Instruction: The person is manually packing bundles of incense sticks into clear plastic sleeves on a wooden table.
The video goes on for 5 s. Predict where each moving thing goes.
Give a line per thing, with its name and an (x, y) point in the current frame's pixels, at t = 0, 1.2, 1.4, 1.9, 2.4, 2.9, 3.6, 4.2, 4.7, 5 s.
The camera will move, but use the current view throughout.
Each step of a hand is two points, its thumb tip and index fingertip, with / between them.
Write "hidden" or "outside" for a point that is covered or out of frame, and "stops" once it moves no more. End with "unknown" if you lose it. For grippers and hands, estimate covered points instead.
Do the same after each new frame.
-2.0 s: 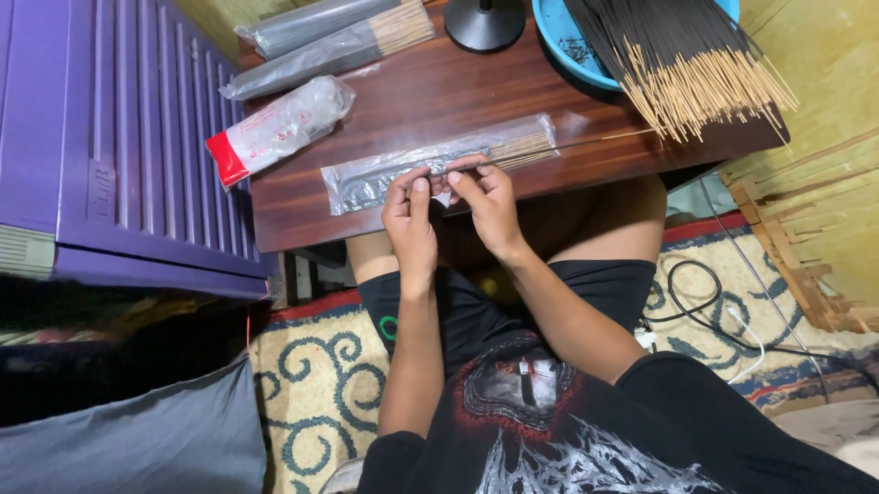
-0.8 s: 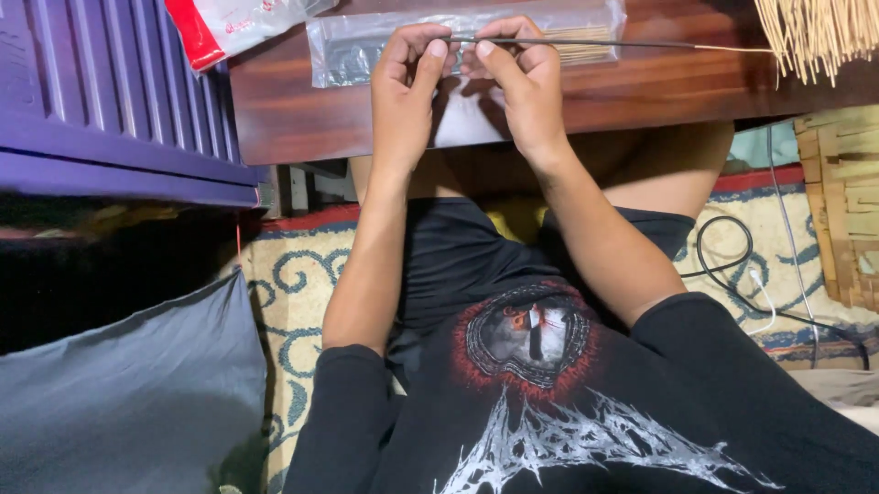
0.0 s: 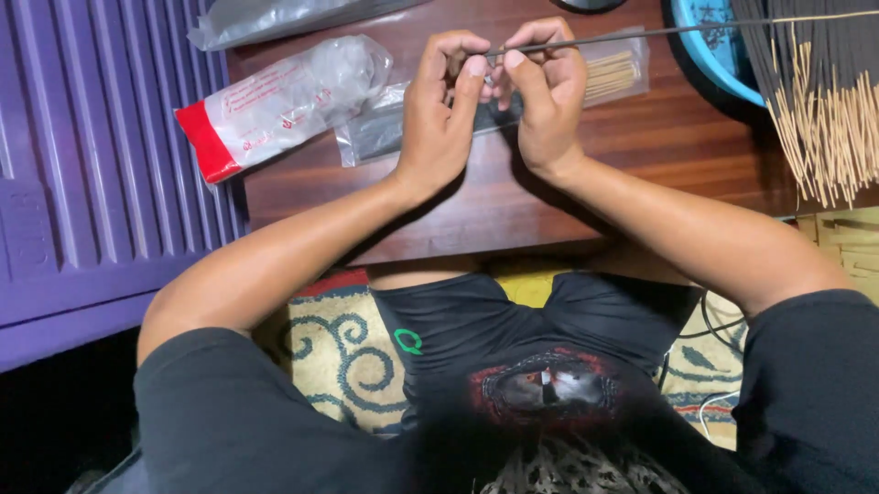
black incense stick: (676, 30) (631, 40) (626, 38) (617, 46) (608, 43) (594, 54) (558, 60) (532, 66) (510, 74) (493, 70)
left hand: (481, 66)/(485, 45) (470, 70)/(469, 54) (468, 69)/(467, 54) (464, 70)/(463, 52) (479, 85)/(481, 56) (462, 70)/(462, 50) (471, 83)/(469, 55) (474, 88)/(471, 66) (475, 90)/(472, 66) (466, 81)/(464, 66)
right hand: (513, 57)/(514, 43) (487, 73)/(496, 55) (497, 67)/(506, 52) (502, 67)/(509, 49) (499, 64)/(509, 54) (503, 64)/(512, 50) (497, 74)/(505, 62) (496, 78)/(506, 66) (494, 83)/(506, 69) (506, 77)/(516, 62)

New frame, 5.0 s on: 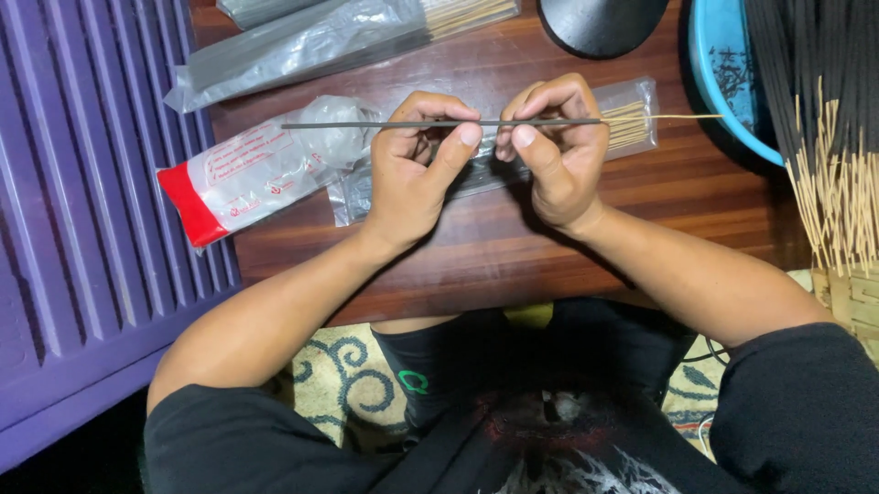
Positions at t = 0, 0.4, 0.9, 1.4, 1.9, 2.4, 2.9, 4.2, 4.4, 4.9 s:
black incense stick: (503, 123) (480, 130) (458, 137) (460, 141) (433, 145) (418, 142) (396, 135) (468, 110) (489, 89) (512, 86)
left hand: (473, 137)/(469, 120) (480, 140)/(477, 125) (485, 145)/(480, 128) (501, 149)/(500, 128) (499, 152)/(495, 127) (483, 146)/(479, 130) (469, 137)/(461, 123) (472, 115)/(462, 96) (457, 107)/(449, 86) (455, 108)/(451, 96)
right hand: (517, 132)/(527, 112) (512, 134)/(515, 122) (507, 137)/(508, 127) (525, 137)/(524, 126) (515, 140)/(518, 128) (506, 139)/(511, 126) (487, 133)/(496, 122) (520, 96)/(521, 102) (546, 74)/(544, 78) (543, 76)/(542, 69)

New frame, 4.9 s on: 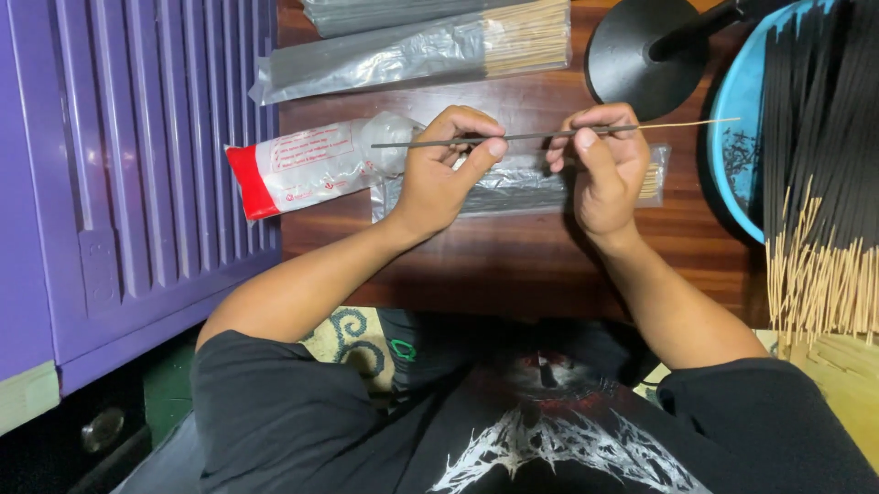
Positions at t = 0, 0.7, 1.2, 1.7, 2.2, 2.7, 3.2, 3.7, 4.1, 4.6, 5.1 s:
black incense stick: (556, 133) (738, 90) (847, 237) (809, 284) (739, 241) (569, 205) (547, 205) (467, 224) hidden hidden hidden
clear plastic sleeve of incense sticks: (519, 184) (513, 175) (491, 212) (457, 228) (455, 240) (453, 240) (454, 242) (463, 242) (476, 245) (504, 247) (527, 241)
left hand: (501, 143)/(498, 130) (545, 191)/(545, 155) (503, 222)/(506, 210) (461, 245)/(466, 234) (459, 249)/(463, 240) (450, 240)/(456, 231) (450, 239)/(454, 232) (459, 240)/(465, 232) (466, 236)/(471, 229) (488, 234)/(496, 227) (522, 223)/(530, 206)
right hand: (586, 130)/(586, 121) (693, 93)/(715, 69) (866, 240)/outside (829, 290)/(853, 287) (729, 240)/(745, 228) (621, 205)/(646, 172) (677, 202)/(714, 177) (611, 213)/(615, 185) (630, 234)/(636, 186) (617, 235)/(644, 189) (628, 226)/(652, 211)

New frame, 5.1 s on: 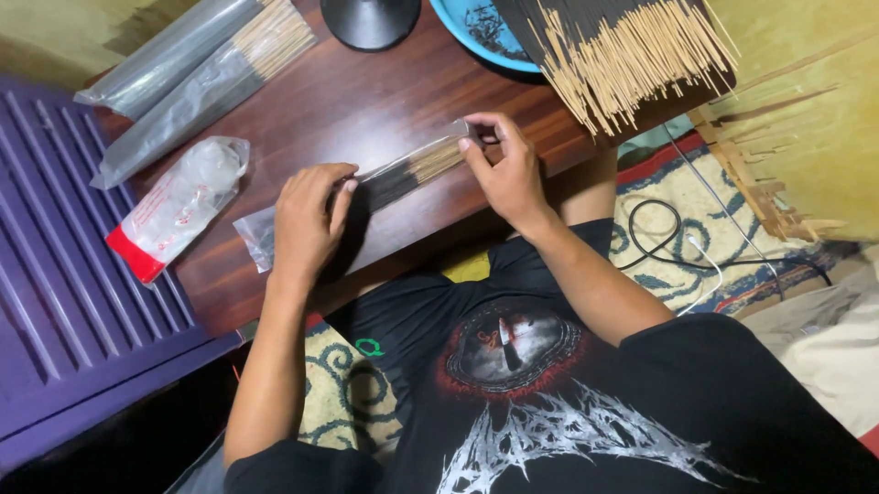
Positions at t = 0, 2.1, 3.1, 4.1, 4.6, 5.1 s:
clear plastic sleeve of incense sticks: (360, 192) (348, 170) stops
black incense stick: hidden hidden (496, 158) (452, 140) (474, 151) (469, 138)

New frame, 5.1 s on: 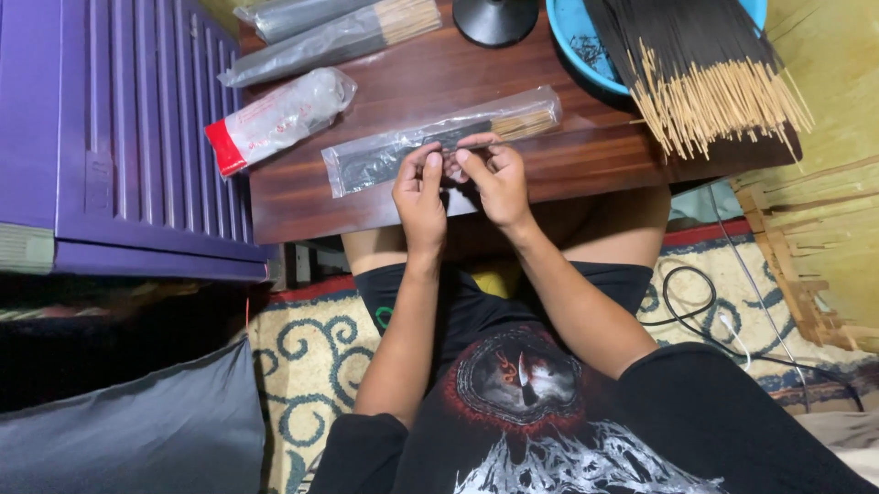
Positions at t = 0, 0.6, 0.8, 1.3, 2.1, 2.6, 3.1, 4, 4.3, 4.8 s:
black incense stick: (541, 136) (538, 129) (534, 132) (529, 133) (518, 141) (510, 138) (504, 136) (478, 145) (470, 152) (455, 155)
left hand: (434, 158)/(437, 145) (446, 161)/(444, 143) (444, 161)/(445, 146) (442, 160)/(443, 148) (434, 158)/(433, 146) (434, 156)/(434, 146) (441, 160)/(439, 150) (445, 163)/(443, 155) stops

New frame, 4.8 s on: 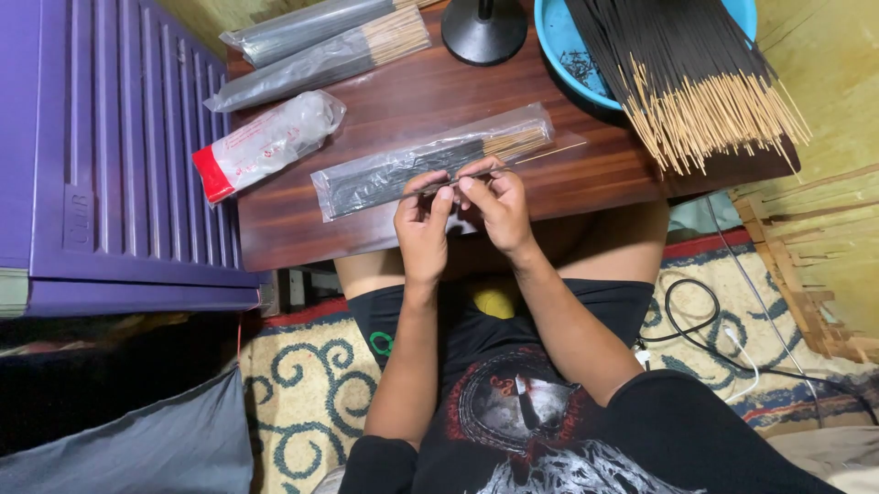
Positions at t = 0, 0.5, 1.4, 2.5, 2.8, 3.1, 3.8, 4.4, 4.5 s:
black incense stick: (457, 181) (445, 187) (431, 194) (425, 197) (423, 198) (422, 198) (419, 189) (432, 178) (435, 176)
left hand: (454, 191)/(450, 180) (457, 195)/(453, 184) (459, 196)/(453, 184) (455, 192)/(449, 190) (456, 192)/(449, 189) (451, 190)/(447, 191) (443, 185)/(438, 171) stops
right hand: (464, 181)/(463, 177) (462, 185)/(462, 182) (458, 188)/(461, 185) (461, 182)/(461, 182) (459, 183)/(458, 182) (458, 182)/(456, 181) (462, 171)/(458, 164) stops

